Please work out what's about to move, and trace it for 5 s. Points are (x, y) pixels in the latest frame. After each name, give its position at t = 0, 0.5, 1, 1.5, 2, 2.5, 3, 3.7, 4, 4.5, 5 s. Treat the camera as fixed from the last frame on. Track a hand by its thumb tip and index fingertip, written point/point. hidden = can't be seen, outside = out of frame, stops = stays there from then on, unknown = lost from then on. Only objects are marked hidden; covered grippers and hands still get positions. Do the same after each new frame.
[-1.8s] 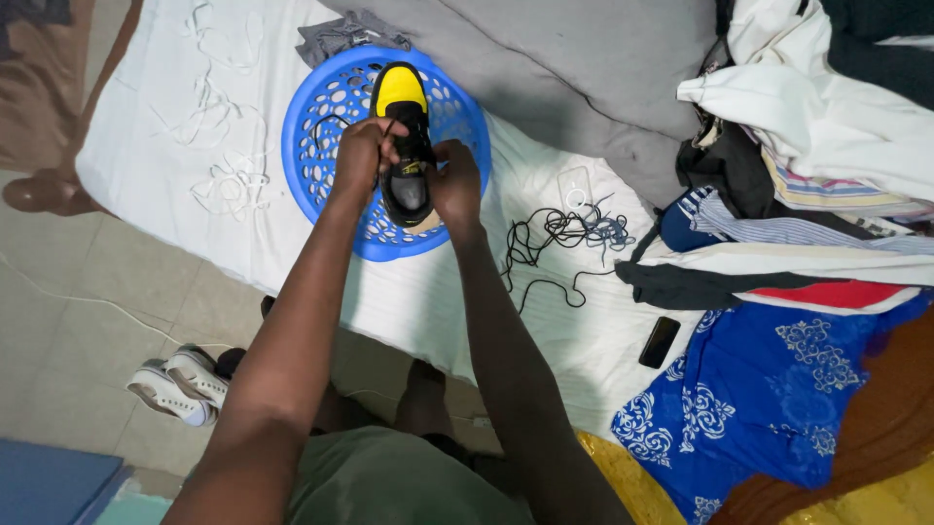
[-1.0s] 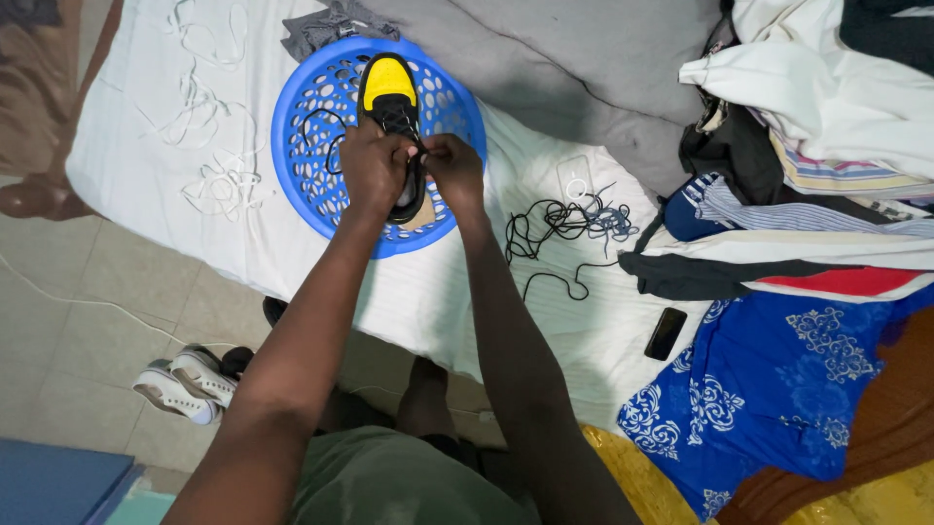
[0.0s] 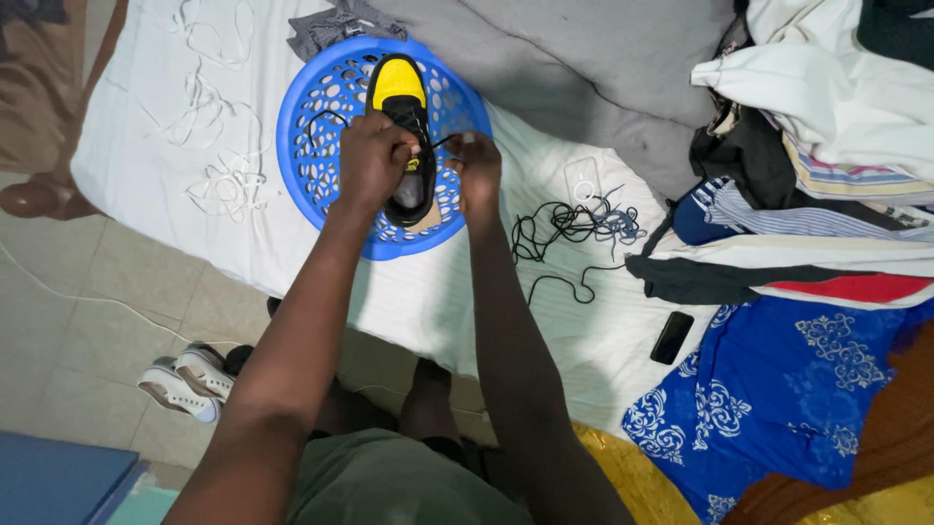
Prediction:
black shoelace: (433, 143) (430, 140) (449, 128) (392, 136) (386, 149) (388, 154) (368, 150) (373, 156) (374, 149) (335, 130) (340, 127)
left hand: (415, 148)/(412, 143) (394, 158)/(398, 123) (391, 159)/(373, 129) (389, 159)/(378, 147) (387, 161)/(383, 146) (391, 169)/(386, 154) (322, 141)/(333, 137) (370, 134)/(374, 165) (367, 145)/(362, 139) (264, 76)/(264, 65) (298, 35)/(304, 34)
right hand: (456, 141)/(457, 133) (445, 153)/(452, 150) (520, 112)/(501, 110) (422, 123)/(410, 93) (398, 152)/(402, 156) (388, 164)/(404, 163) (429, 145)/(428, 111) (419, 152)/(436, 124) (425, 152)/(431, 128) (430, 152)/(436, 132) (419, 151)/(433, 138)

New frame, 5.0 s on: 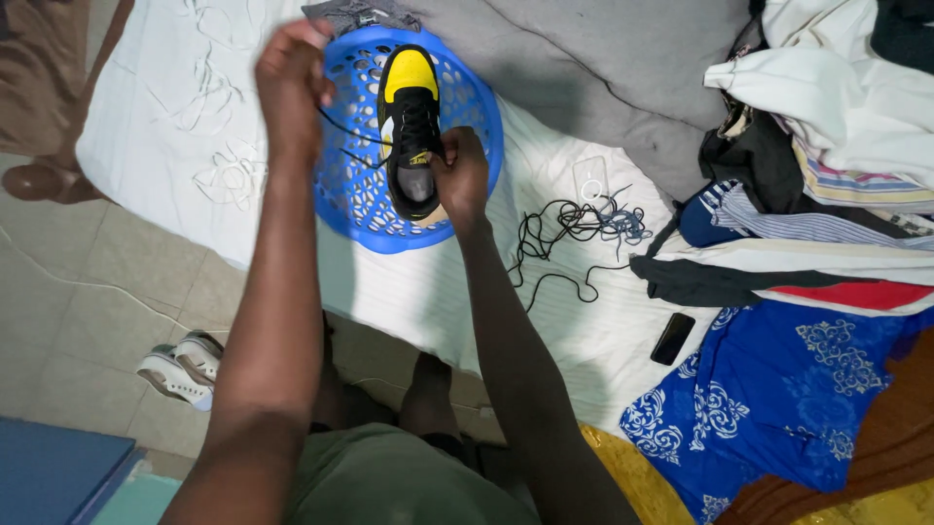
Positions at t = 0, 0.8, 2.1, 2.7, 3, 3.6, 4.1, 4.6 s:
black and yellow sneaker: (410, 133) (409, 132) (404, 132) (408, 133) (404, 136) (470, 166) (525, 162) (547, 127)
black shoelace: (350, 131) (419, 144) (421, 147) (423, 139) (422, 144) (472, 152) (520, 156) (525, 140)
left hand: (312, 39)/(318, 38) (427, 154)/(421, 144) (426, 156)/(424, 149) (415, 159)/(370, 116) (395, 165)/(362, 129) (450, 184)/(441, 160) (464, 148)/(450, 160) (497, 152)/(500, 148)
right hand: (429, 157)/(443, 144) (442, 153)/(442, 145) (436, 157)/(434, 148) (467, 139)/(477, 124) (443, 153)/(450, 151) (481, 181)/(498, 173) (527, 190)/(545, 185) (529, 191)/(551, 191)

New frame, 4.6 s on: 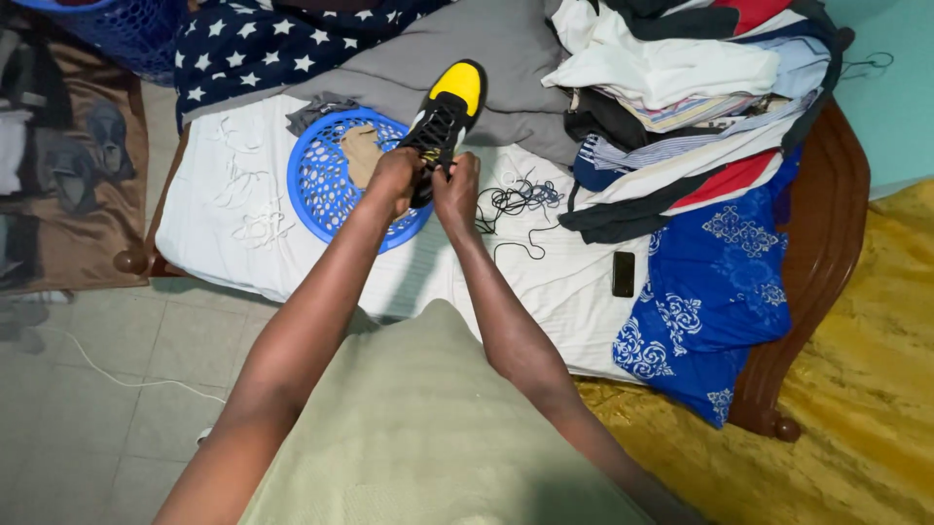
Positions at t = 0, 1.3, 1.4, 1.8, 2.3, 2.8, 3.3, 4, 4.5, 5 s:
black and yellow sneaker: (442, 125) (431, 127) (432, 128) (430, 127) (428, 134) (429, 134) (429, 138) (422, 142) (418, 128) (412, 141)
black shoelace: (430, 139) (438, 130) (439, 131) (428, 135) (427, 140) (428, 139) (432, 142) (423, 143) (412, 145) (416, 140)
left hand: (421, 160)/(423, 157) (395, 134)/(411, 127) (396, 135)/(411, 129) (378, 123)/(422, 122) (375, 129)/(417, 130) (390, 133)/(425, 138) (382, 132)/(422, 132) (371, 132)/(416, 133) (350, 123)/(405, 119) (361, 137)/(408, 142)
right hand: (440, 166)/(454, 160) (458, 136)/(460, 124) (459, 134)/(460, 122) (436, 144)/(434, 135) (432, 154)/(432, 150) (435, 152)/(436, 143) (443, 141)/(439, 143) (434, 140)/(431, 143) (417, 174)/(423, 171) (429, 141)/(439, 133)

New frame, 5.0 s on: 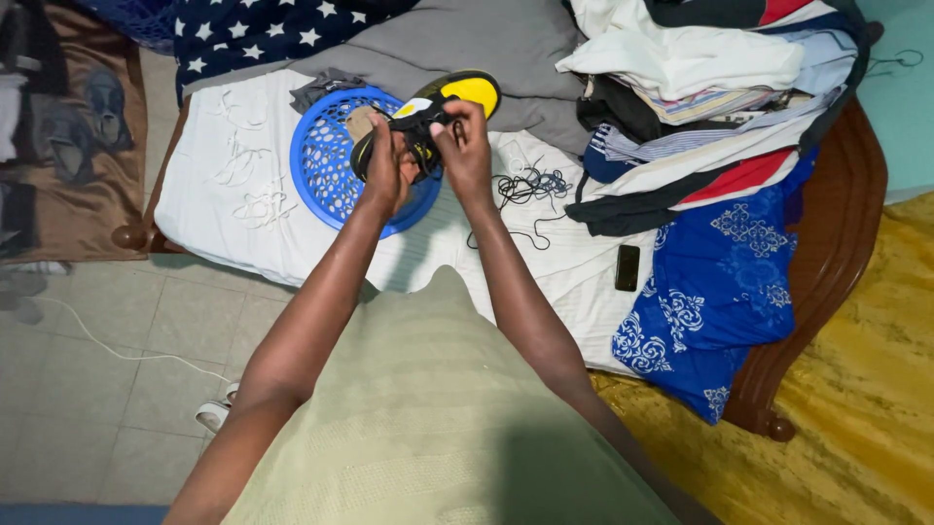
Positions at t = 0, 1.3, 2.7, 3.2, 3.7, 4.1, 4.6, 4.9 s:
black and yellow sneaker: (423, 124) (414, 132) (421, 157) (416, 139) (399, 129) (357, 160) (325, 203) (325, 184)
black shoelace: (428, 124) (410, 140) (411, 135) (416, 146) (396, 137) (358, 160) (330, 216) (331, 197)
beige cloth: (359, 124) (359, 124) (359, 124) (359, 124) (359, 124) (359, 124) (380, 160) (378, 137)
left hand: (371, 118)/(420, 125) (356, 119)/(417, 120) (371, 135)/(425, 143) (347, 125)/(412, 131) (330, 121)/(381, 114) (322, 160)/(338, 154) (297, 192)/(308, 201) (316, 178)/(317, 185)
right hand: (441, 125)/(452, 117) (412, 147)/(420, 142) (414, 117)/(413, 120) (418, 169)/(432, 161) (417, 163)/(426, 165) (416, 157)/(421, 154) (415, 187)/(424, 187) (403, 178)/(414, 181)

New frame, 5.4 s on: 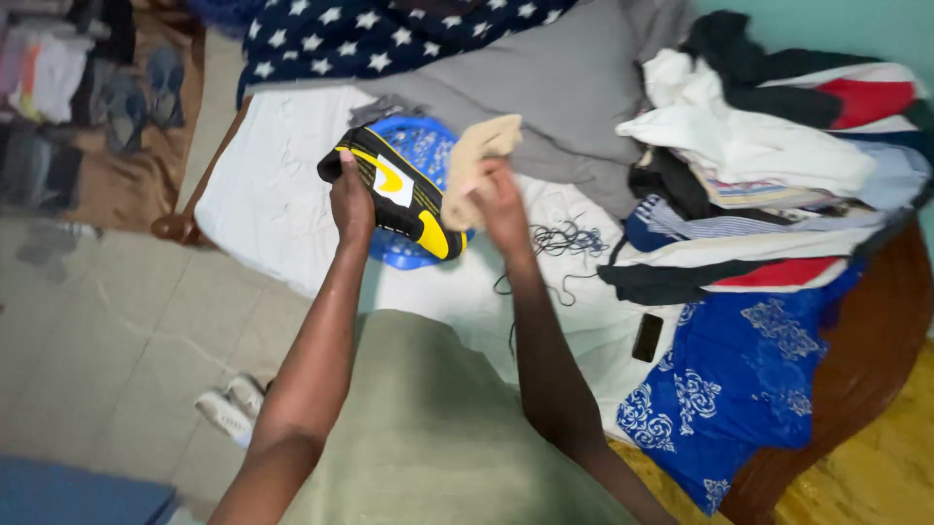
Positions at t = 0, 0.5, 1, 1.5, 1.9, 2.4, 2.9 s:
black and yellow sneaker: (394, 193) (428, 209) (439, 198) (437, 194) (456, 181) (447, 215) (448, 223)
beige cloth: (477, 163) (445, 171) (473, 201) (483, 195) (536, 229) (481, 190) (500, 186)
left hand: (348, 154)/(364, 168) (419, 155)/(432, 158) (425, 146)/(443, 159) (416, 142)/(434, 146) (453, 159)/(447, 148) (448, 135)/(462, 152) (475, 152)/(478, 174)
right hand: (467, 189)/(476, 168) (435, 170)/(432, 130) (461, 206)/(458, 169) (460, 212)/(446, 182) (544, 191)/(539, 155) (470, 120)/(457, 108) (485, 103)/(477, 102)

